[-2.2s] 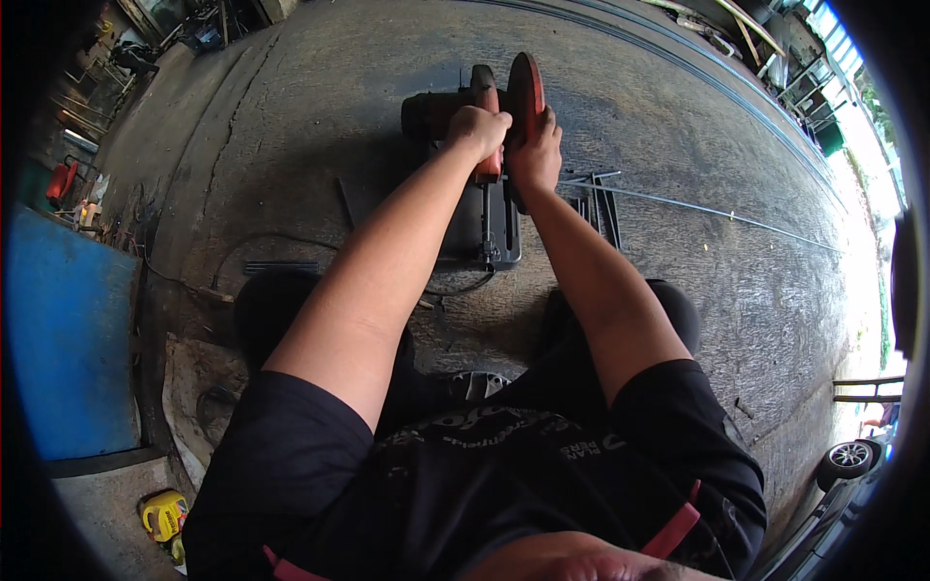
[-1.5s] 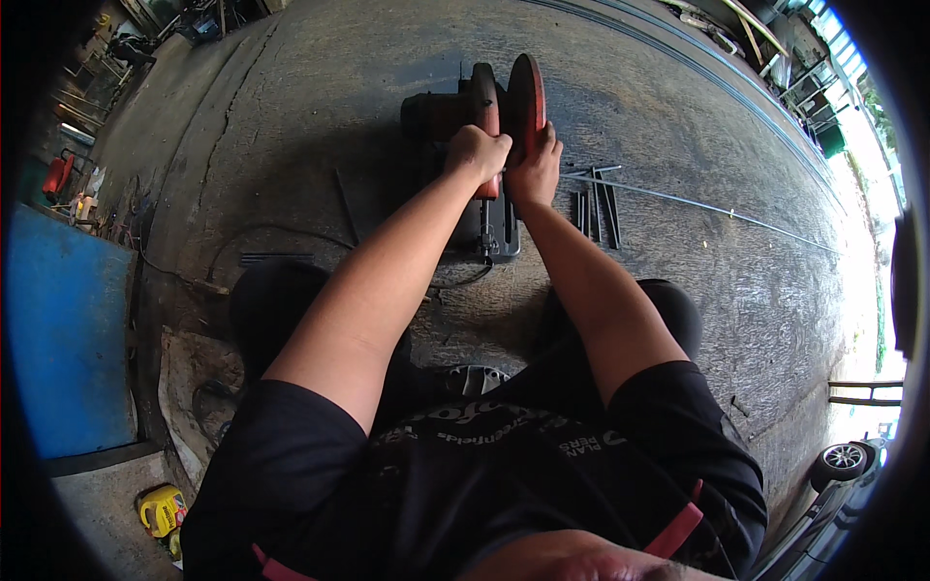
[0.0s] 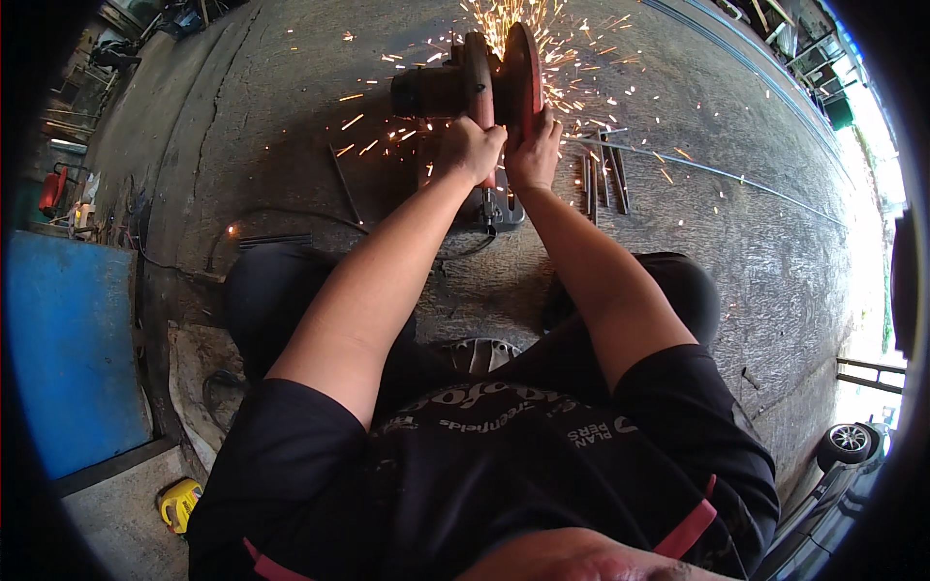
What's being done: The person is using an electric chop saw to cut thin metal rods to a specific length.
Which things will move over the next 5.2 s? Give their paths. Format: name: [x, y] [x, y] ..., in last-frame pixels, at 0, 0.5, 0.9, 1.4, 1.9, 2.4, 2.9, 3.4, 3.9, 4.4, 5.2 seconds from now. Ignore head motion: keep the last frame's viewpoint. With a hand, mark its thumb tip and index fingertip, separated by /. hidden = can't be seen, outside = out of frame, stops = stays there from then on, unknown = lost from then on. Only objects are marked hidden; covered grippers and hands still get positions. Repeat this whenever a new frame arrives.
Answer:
left hand: [495, 131]/[487, 136] [497, 133]/[491, 149] [498, 132]/[486, 146] [496, 135]/[487, 138] [495, 135]/[488, 146] [494, 136]/[487, 147] [500, 142]/[482, 142] [502, 143]/[487, 139] [493, 143]/[480, 140] [500, 147]/[486, 140] [496, 165]/[480, 152]
right hand: [516, 128]/[549, 104] [518, 129]/[550, 105] [520, 131]/[549, 107] [519, 132]/[548, 107] [519, 132]/[549, 108] [516, 132]/[549, 108] [519, 135]/[549, 108] [518, 135]/[549, 112] [517, 138]/[548, 113] [516, 144]/[548, 120] [515, 160]/[547, 134]

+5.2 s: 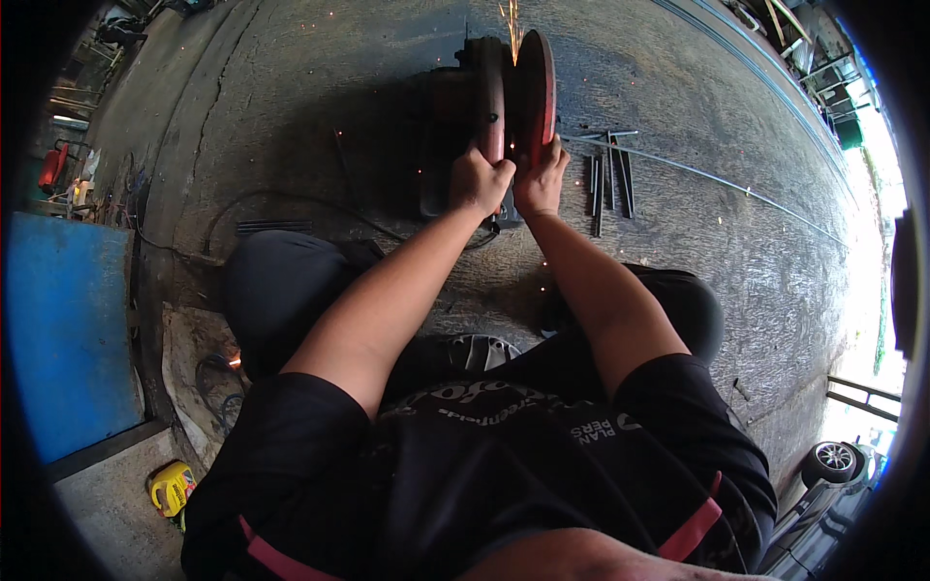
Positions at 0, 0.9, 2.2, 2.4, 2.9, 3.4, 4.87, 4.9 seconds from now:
red chop saw head with handle and blade guard: [503, 99] [505, 79] [516, 25] [515, 24] [516, 22] [514, 6] stops
left hand: [506, 162]/[490, 148] [517, 118]/[510, 128] outside outside outside outside outside outside
right hand: [525, 157]/[560, 134] [534, 120]/[567, 97] outside outside outside outside [563, 20]/[566, 31] [562, 21]/[566, 32]

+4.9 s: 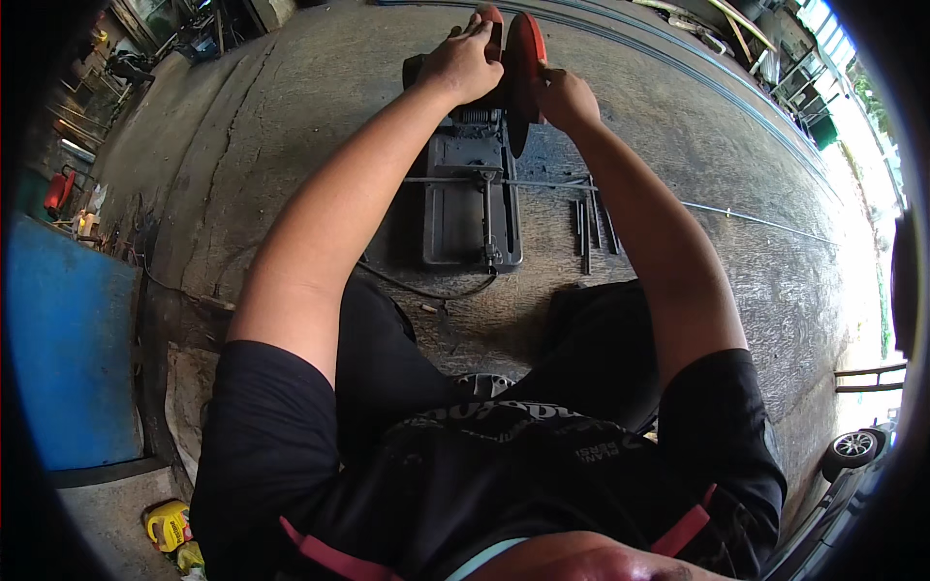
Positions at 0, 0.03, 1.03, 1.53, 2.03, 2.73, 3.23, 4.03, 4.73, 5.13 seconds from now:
red chop saw head with handle and blade guard: [497, 70] [497, 70] [496, 104] stops
left hand: [492, 59]/[484, 17] [492, 61]/[485, 18] [479, 262]/[480, 267] [503, 261]/[488, 279] [506, 266]/[490, 282] [497, 272]/[481, 275] [471, 308]/[466, 309] [489, 308]/[501, 284] [483, 309]/[507, 283] [467, 341]/[465, 327]
right hand: [539, 76]/[543, 86] [538, 77]/[543, 87] [493, 274]/[496, 278] [494, 275]/[489, 271] [496, 273]/[490, 271] [488, 278]/[476, 275] [495, 300]/[493, 293] [524, 282]/[516, 280] [518, 286]/[514, 287] [518, 294]/[518, 296]

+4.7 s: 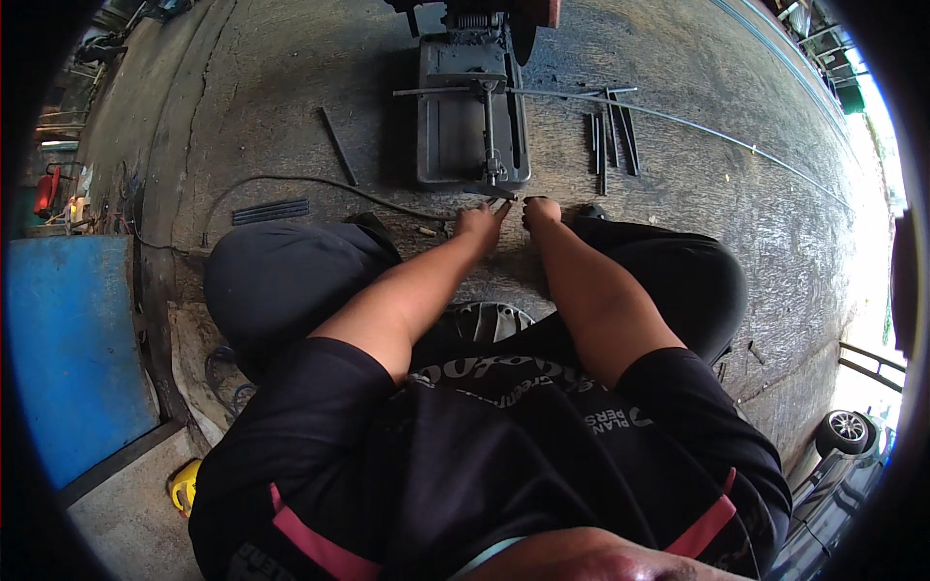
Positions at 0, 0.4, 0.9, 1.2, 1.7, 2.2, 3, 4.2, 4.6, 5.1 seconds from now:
short metal rod: [450, 90] [450, 90] [450, 90] [450, 90] [450, 90] [450, 90] [450, 90] [445, 94] [426, 97] [386, 77]
left hand: [487, 231]/[513, 202] [470, 266]/[468, 250] [495, 247]/[513, 215] [479, 236]/[469, 211] [490, 238]/[512, 212] [466, 250]/[466, 233] [460, 262]/[464, 245] [426, 89]/[420, 106] [401, 94]/[404, 106] [337, 91]/[352, 94]
right hand: [526, 204]/[522, 205] [526, 213]/[526, 215] [521, 208]/[523, 212] [522, 212]/[523, 215] [525, 213]/[526, 213] [525, 213]/[523, 211] [529, 207]/[529, 211] [446, 105]/[447, 106] [447, 103]/[447, 104] [400, 69]/[401, 78]

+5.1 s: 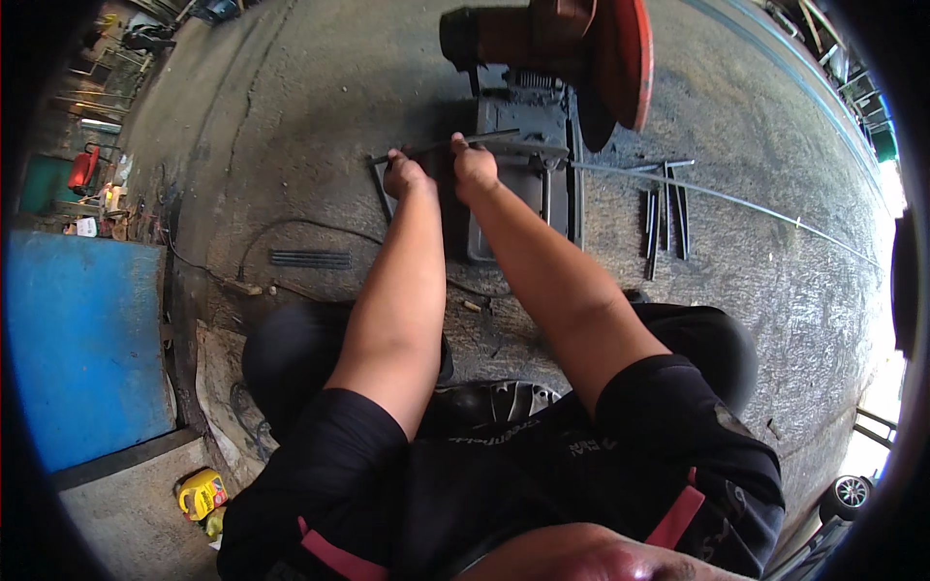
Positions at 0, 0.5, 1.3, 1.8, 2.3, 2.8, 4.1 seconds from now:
red chop saw head with handle and blade guard: [559, 44] [559, 44] [559, 44] [559, 44] [559, 44] [559, 44] [577, 66]
short metal rod: [443, 144] outside [589, 18] [552, 42] [543, 74] [552, 83] [619, 241]
left hand: [389, 150]/[405, 153] outside outside/[511, 0] outside [533, 9]/[531, 8] [566, 20]/[536, 20] [562, 5]/[559, 22]
right hand: [457, 134]/[457, 140] outside [627, 14]/[607, 24] [586, 61]/[555, 90] [543, 90]/[539, 102] [556, 90]/[530, 98] [610, 234]/[598, 240]

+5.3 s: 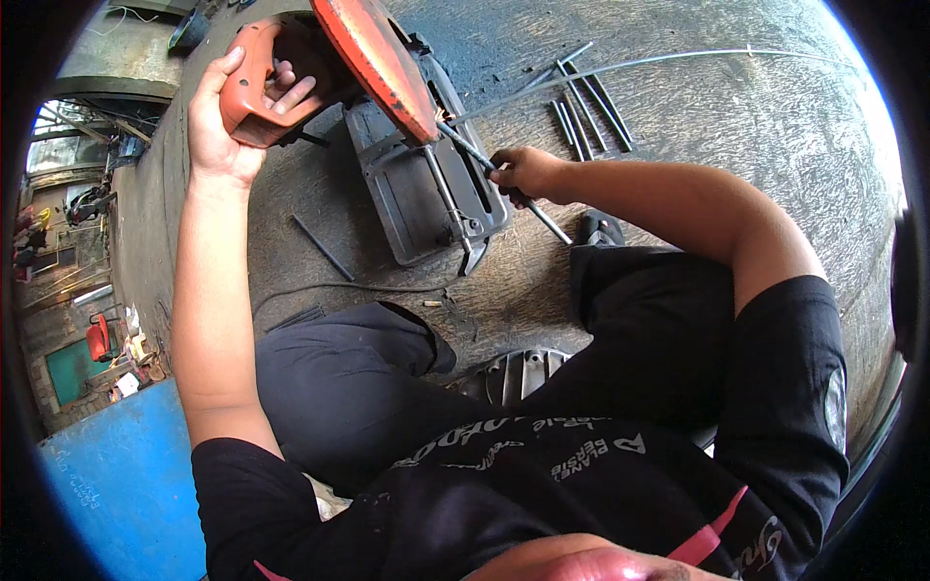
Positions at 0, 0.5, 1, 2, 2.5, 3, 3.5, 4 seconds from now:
short metal rod: [506, 182] [509, 172] [506, 177] [488, 196] [492, 195] [498, 186] [489, 193] [499, 187]
right hand: [491, 177]/[490, 177] [492, 160]/[490, 163] [490, 172]/[486, 163] [478, 187]/[473, 182] [478, 189]/[476, 187] [477, 194]/[492, 178] [473, 184]/[474, 192] [480, 189]/[494, 178]

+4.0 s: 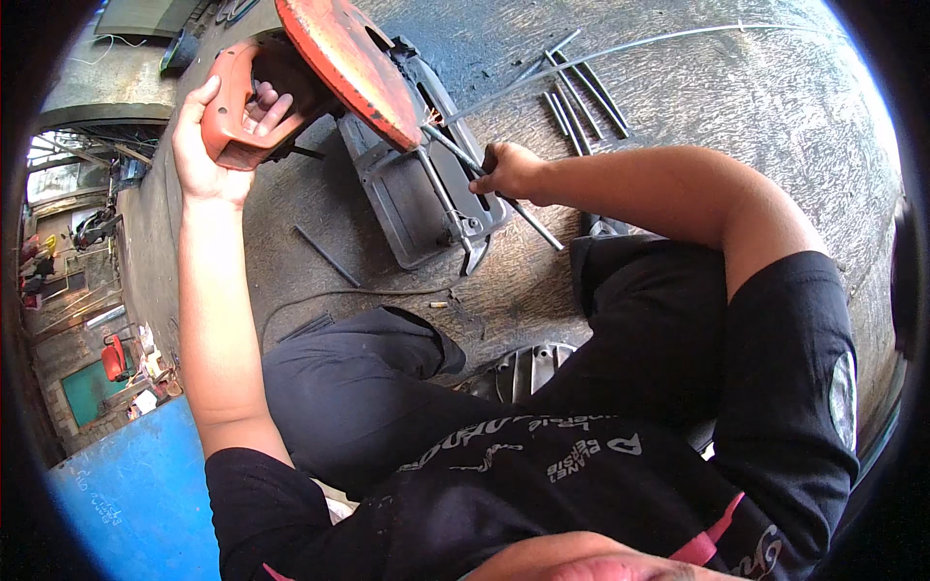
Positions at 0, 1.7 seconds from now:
right hand: [475, 188]/[489, 176] [474, 177]/[468, 191]

